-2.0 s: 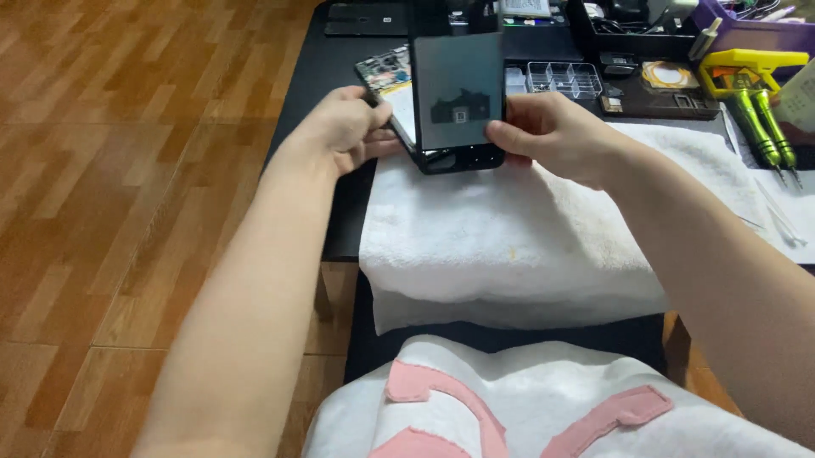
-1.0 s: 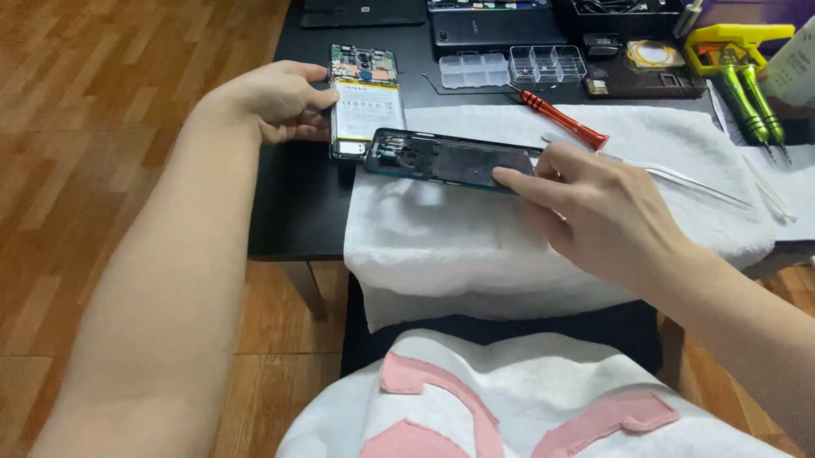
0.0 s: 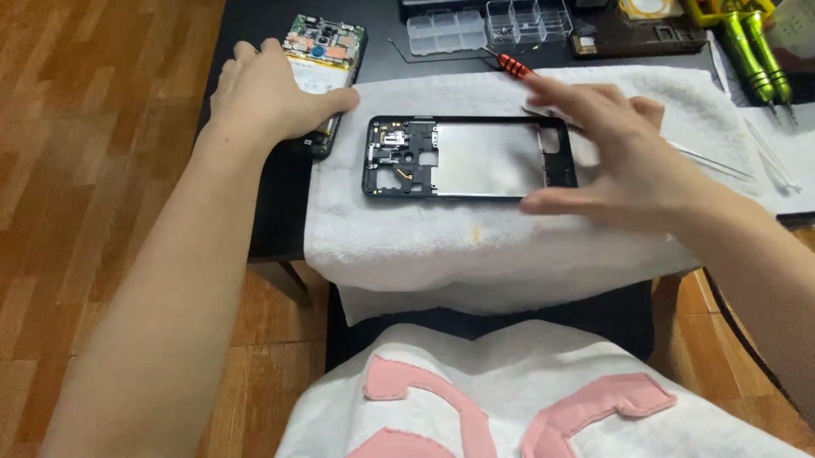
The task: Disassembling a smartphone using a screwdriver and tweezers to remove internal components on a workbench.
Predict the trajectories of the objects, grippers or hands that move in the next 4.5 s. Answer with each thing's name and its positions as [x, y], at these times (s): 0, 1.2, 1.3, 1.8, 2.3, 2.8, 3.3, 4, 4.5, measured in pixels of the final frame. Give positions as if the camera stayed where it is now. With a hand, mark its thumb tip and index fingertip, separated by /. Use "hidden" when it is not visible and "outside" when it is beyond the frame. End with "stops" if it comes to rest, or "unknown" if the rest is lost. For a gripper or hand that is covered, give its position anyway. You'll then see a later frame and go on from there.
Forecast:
black phone midframe with metal plate: [469, 158] [469, 158] [469, 158] [469, 162] [470, 140] [480, 130] [506, 102] [492, 105] [494, 103]
opened phone body with battery: [318, 79] [279, 94] [279, 94] [268, 81] stops
red screwdriver: [525, 74] [525, 74] [525, 74] [518, 16] outside outside outside [696, 26] [684, 23]
silver metal tweezers: [675, 148] [628, 64] stops
left hand: [357, 97]/[274, 54] [302, 113]/[247, 65] [302, 113]/[247, 64] [410, 217]/[385, 83] [417, 202]/[380, 68] [426, 185]/[397, 62] [457, 167]/[417, 32] [442, 156]/[420, 27] [443, 159]/[423, 24]

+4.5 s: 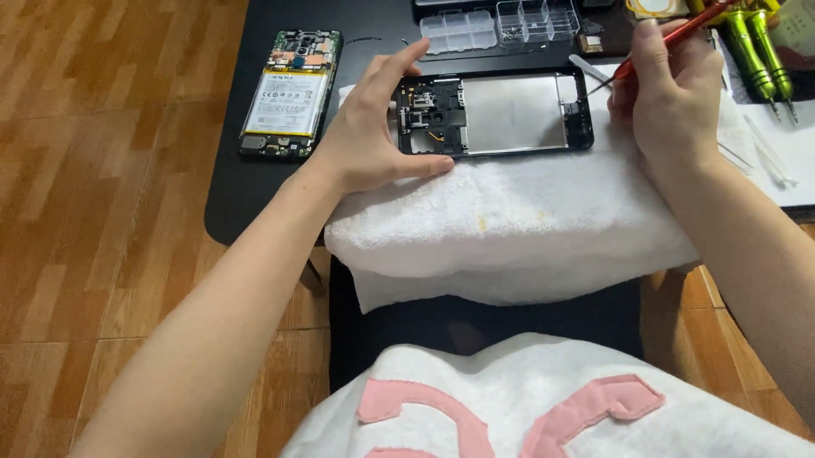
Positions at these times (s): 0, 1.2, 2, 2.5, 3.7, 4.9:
black phone midframe with metal plate: [494, 113] [497, 132] [490, 129] [489, 112] [475, 141] [487, 140]
red screwdriver: [665, 43] [711, 33] [662, 27] [639, 29] [470, 31] [438, 36]
left hand: [447, 163]/[430, 44] [474, 213]/[428, 123] [444, 191]/[429, 108] [438, 154]/[420, 67] [435, 174]/[389, 56] [434, 178]/[402, 80]
right hand: [647, 24]/[642, 55] [692, 14]/[680, 40] [645, 2]/[636, 32] outside/[640, 35] [429, 70]/[438, 70] [418, 93]/[419, 105]

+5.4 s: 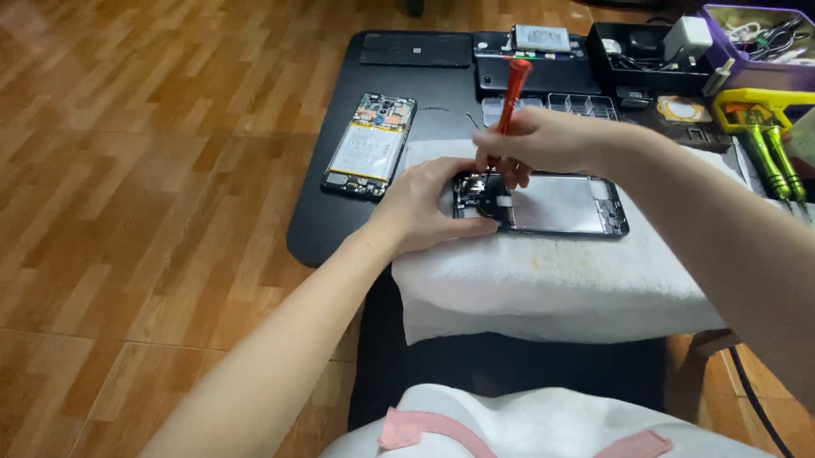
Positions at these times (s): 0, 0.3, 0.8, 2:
left hand: [498, 232]/[479, 164] [495, 229]/[476, 162] [494, 194]/[486, 158] [492, 164]/[499, 160]
right hand: [480, 141]/[480, 168] [480, 135]/[494, 154] [497, 154]/[489, 127] [496, 135]/[493, 121]

